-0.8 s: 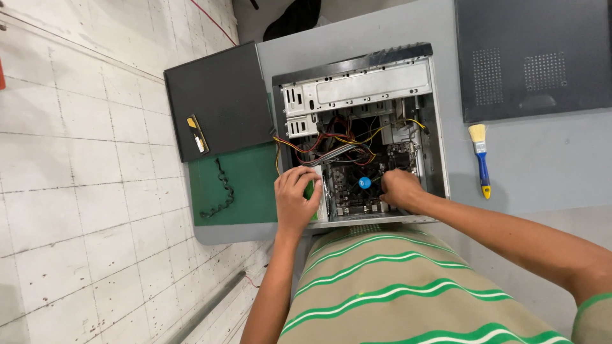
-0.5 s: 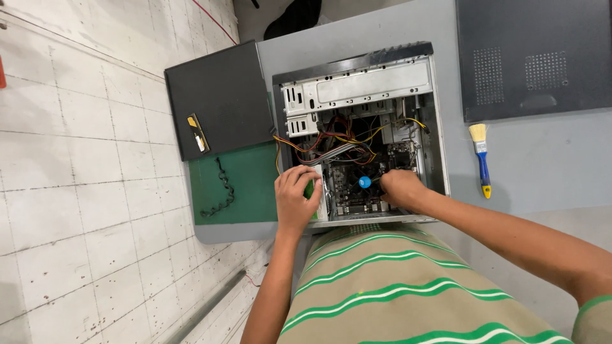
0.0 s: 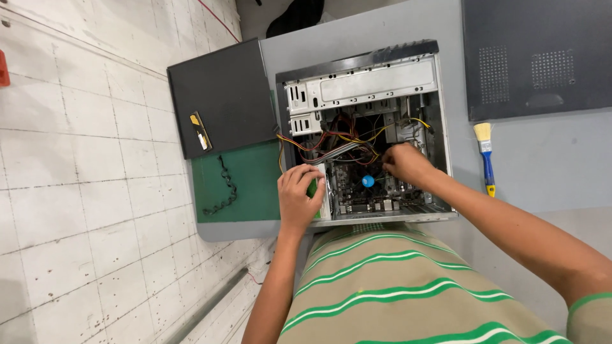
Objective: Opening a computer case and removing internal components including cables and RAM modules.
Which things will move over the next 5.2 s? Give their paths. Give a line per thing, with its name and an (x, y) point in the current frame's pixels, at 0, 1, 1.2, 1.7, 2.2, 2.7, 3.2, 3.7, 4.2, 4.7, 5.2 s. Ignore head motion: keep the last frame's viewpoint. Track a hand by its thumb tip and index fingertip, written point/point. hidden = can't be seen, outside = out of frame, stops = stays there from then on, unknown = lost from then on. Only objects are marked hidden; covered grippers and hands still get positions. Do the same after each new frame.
right hand: (385, 168)/(385, 163) (382, 166)/(383, 164) (382, 166)/(382, 165) (354, 189)/(359, 186) (355, 167)/(355, 169) (354, 169)/(356, 171) (349, 195)/(347, 190) (353, 194)/(350, 192) (352, 195)/(351, 194) (369, 202)/(349, 175) (373, 203)/(358, 164)

